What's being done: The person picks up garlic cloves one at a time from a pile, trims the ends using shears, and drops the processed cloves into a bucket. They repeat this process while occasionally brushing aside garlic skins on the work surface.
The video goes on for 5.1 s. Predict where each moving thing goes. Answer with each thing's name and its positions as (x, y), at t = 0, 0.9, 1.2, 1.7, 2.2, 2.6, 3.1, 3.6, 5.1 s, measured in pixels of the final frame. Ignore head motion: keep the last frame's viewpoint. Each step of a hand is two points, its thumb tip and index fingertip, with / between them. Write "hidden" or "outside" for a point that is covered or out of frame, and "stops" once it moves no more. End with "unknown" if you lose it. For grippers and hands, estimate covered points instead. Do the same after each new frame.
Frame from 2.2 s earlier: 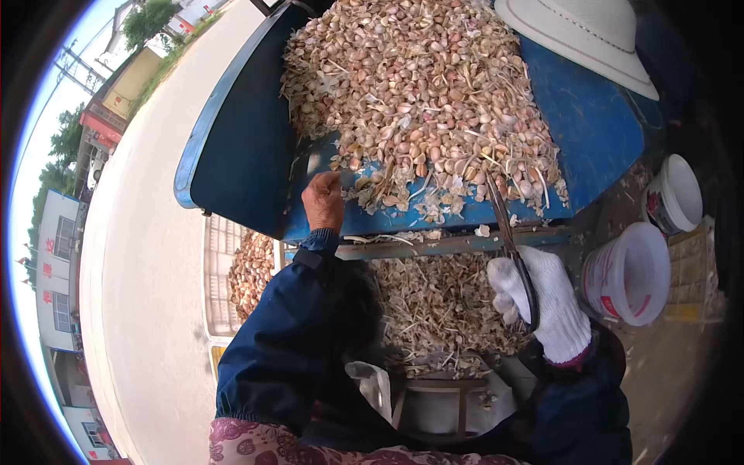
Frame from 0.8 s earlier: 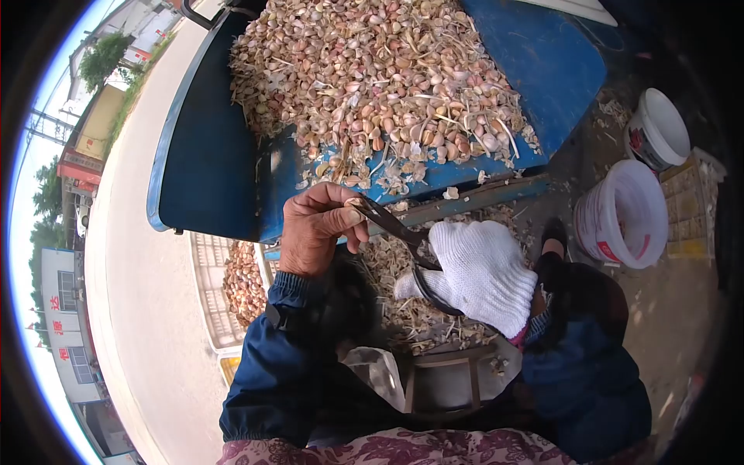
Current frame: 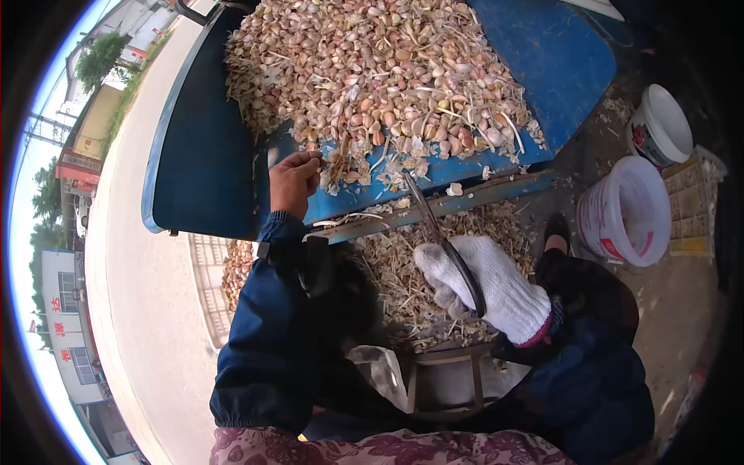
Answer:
metal shears with dark handles: (444, 244) (441, 249) (436, 240) (437, 231) (443, 236) (453, 243) (475, 242) (490, 242) (465, 237)
garlic clove: hidden (348, 175) (366, 178) (396, 181) (404, 191) (408, 196) (396, 202) hidden hidden
left hand: (314, 166)/(318, 160) (338, 178)/(353, 167) (358, 179)/(370, 167) (386, 188)/(397, 173) (400, 197)/(409, 186) (406, 197)/(412, 189) (381, 190)/(392, 193) (382, 132)/(375, 136) (421, 203)/(416, 186)
right hand: (420, 249)/(443, 294) (416, 266)/(455, 265) (419, 275)/(464, 255) (440, 263)/(469, 250) (447, 265)/(472, 258) (437, 278)/(480, 265) (461, 241)/(463, 275) (473, 250)/(490, 296) (451, 273)/(495, 258)

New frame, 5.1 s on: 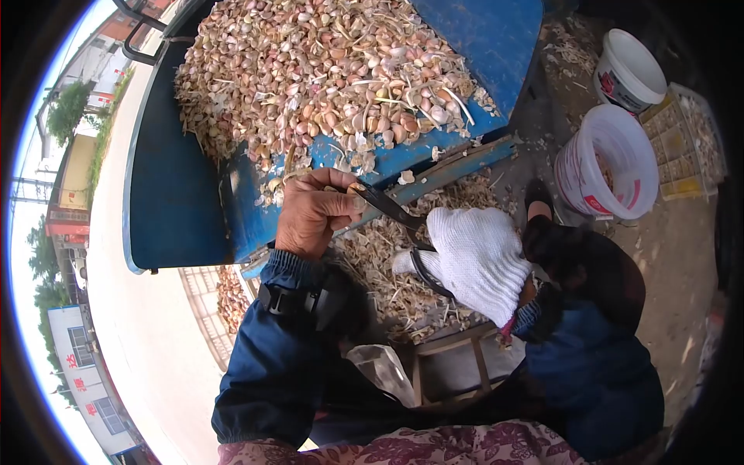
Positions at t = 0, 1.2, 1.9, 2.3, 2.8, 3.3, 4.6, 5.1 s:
metal shears with dark handles: (410, 227) (452, 220) (453, 224) (427, 220) (446, 236) (487, 198) (492, 200) (484, 206)
garlic clove: hidden hidden hidden (368, 177) (381, 192) hidden hidden hidden
left hand: (359, 201)/(352, 185) (312, 125)/(312, 131) (335, 146)/(328, 144) (372, 190)/(367, 177) (386, 202)/(381, 196) (326, 118)/(325, 127) (333, 153)/(329, 146) (341, 151)/(336, 142)
right hand: (400, 267)/(448, 243) (435, 229)/(447, 268) (433, 250)/(462, 258) (419, 262)/(466, 238) (421, 266)/(455, 271) (463, 206)/(477, 249) (470, 220)/(472, 243) (458, 228)/(477, 245)

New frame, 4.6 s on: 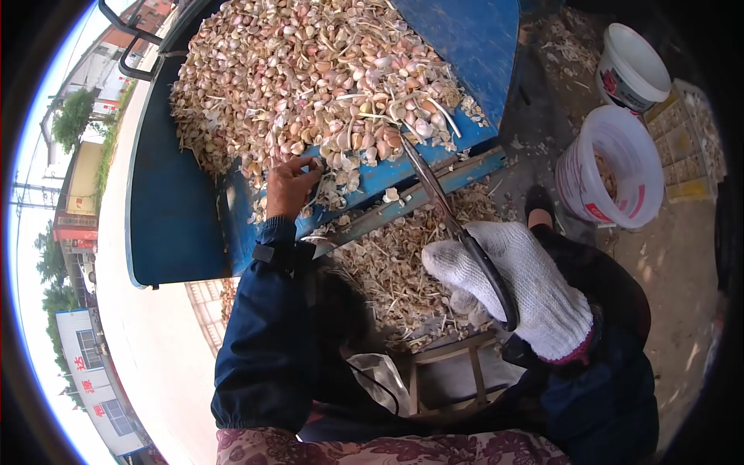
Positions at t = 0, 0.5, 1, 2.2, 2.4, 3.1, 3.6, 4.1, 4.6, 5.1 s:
metal shears with dark handles: (460, 232) (454, 236) (443, 230) (445, 230) (443, 230) (405, 239) (430, 289) (428, 304) (441, 270) (460, 222)
garlic clove: hidden hidden hidden hidden hidden (327, 189) (335, 240) (319, 310) hidden hidden
left hand: (319, 171)/(316, 164) (326, 169)/(322, 160) (311, 164)/(312, 159) (345, 160)/(341, 152) (345, 161)/(341, 153) (328, 202)/(328, 181) (345, 262)/(342, 228) (333, 323)/(325, 298) (212, 296)/(218, 293) (319, 161)/(313, 160)
right hand: (430, 258)/(440, 275) (422, 263)/(448, 276) (416, 255)/(448, 269) (417, 259)/(465, 267) (445, 269)/(443, 252) (396, 288)/(449, 254) (411, 322)/(461, 296) (404, 339)/(416, 337) (408, 277)/(433, 299) (423, 248)/(438, 266)

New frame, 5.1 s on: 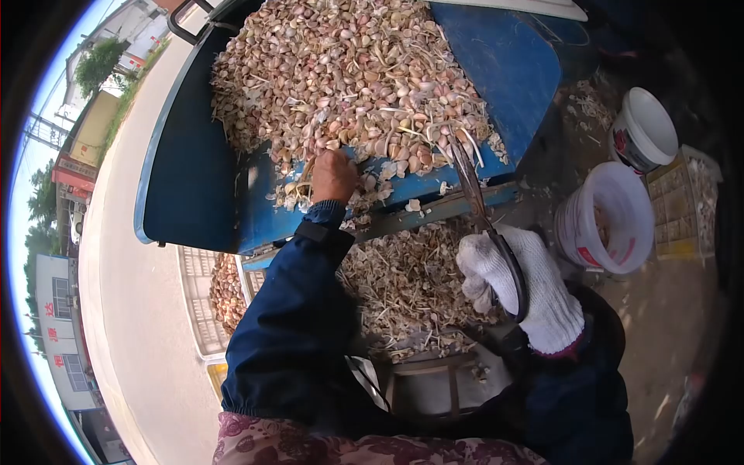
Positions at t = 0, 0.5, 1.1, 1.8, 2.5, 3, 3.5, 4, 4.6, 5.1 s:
metal shears with dark handles: (488, 229) (423, 255) (441, 253) (425, 254) (415, 262) (469, 250) (520, 231) (494, 241) (446, 244) (484, 239)
garlic clove: hidden (375, 209) (291, 202) hidden hidden hidden hidden hidden hidden hidden
garlic clove: hidden hidden hidden hidden (368, 217) (373, 183) hidden hidden hidden hidden
garlic clove: hidden hidden hidden hidden hidden hidden hidden (389, 142) (397, 195) (330, 247)
left hand: (351, 161)/(346, 159) (378, 216)/(377, 205) (289, 207)/(291, 203) (277, 187)/(280, 185) (371, 224)/(374, 206) (368, 184)/(375, 174) (405, 120)/(403, 116) (381, 139)/(391, 131) (391, 192)/(401, 180) (317, 245)/(337, 228)
right hand: (461, 242)/(461, 265) (406, 301)/(457, 273) (445, 243)/(433, 291) (403, 266)/(422, 298) (399, 298)/(443, 283) (455, 251)/(457, 287) (505, 234)/(505, 277) (464, 261)/(485, 274) (422, 280)/(470, 266) (465, 246)/(469, 274)

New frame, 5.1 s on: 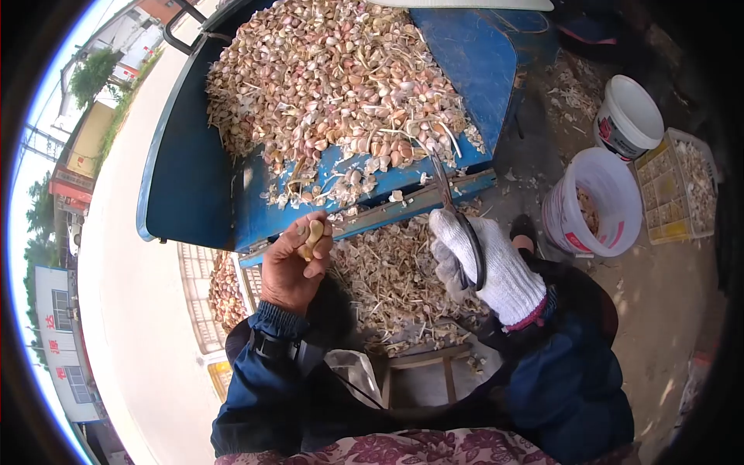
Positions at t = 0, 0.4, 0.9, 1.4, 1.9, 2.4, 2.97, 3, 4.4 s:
metal shears with dark handles: (453, 214) (454, 199) (449, 207) (441, 199) (474, 191) (472, 197) (415, 211) (410, 212) (445, 207)
garlic clove: (315, 230) (179, 327) (209, 409) hidden hidden hidden hidden hidden hidden
left hand: (303, 228)/(321, 214) (169, 325)/(175, 313) (196, 399)/(200, 399) (181, 283)/(191, 272) (295, 109)/(297, 106) (297, 134)/(304, 125) (314, 162)/(322, 153) (316, 166)/(324, 156) (313, 128)/(321, 122)
right hand: (435, 220)/(443, 249) (434, 202)/(448, 233) (434, 190)/(448, 230) (419, 205)/(440, 230) (452, 216)/(467, 215) (447, 223)/(464, 231) (392, 237)/(433, 232) (389, 241)/(431, 233) (415, 225)/(452, 232)

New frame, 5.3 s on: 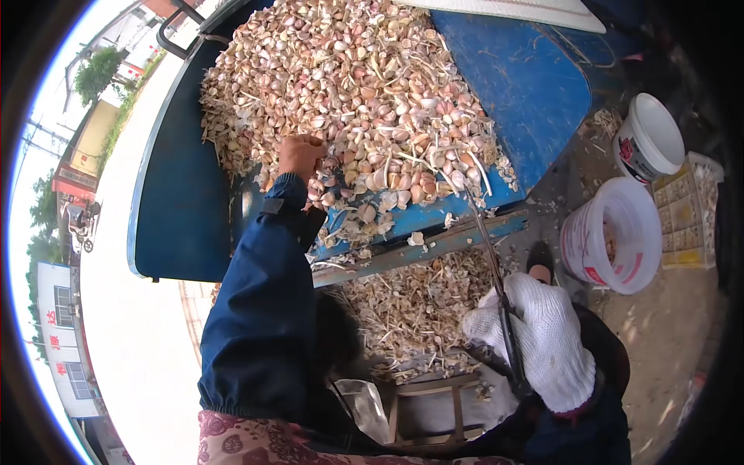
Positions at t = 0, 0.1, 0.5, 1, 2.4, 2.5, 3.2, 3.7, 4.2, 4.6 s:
metal shears with dark handles: (502, 296) (502, 299) (522, 291) (587, 288) (463, 299) (435, 308) (448, 272) (453, 249) (415, 288) (440, 297)
garlic clove: hidden hidden hidden hidden (340, 220) (344, 248) hidden hidden hidden (365, 272)
left hand: (326, 147)/(325, 147) (320, 150)/(324, 147) (373, 155)/(380, 146) (458, 209)/(462, 212) (329, 214)/(341, 212) (332, 239)/(348, 224) (412, 280)/(410, 274) (390, 283)/(387, 282) (375, 272)/(376, 284) (363, 274)/(380, 252)
right hand: (467, 316)/(500, 322) (467, 322)/(499, 326) (497, 311)/(510, 329) (579, 280)/(558, 306) (437, 334)/(481, 323) (418, 343)/(466, 328) (431, 298)/(429, 275) (443, 299)/(419, 270) (384, 296)/(390, 294) (408, 318)/(452, 320)

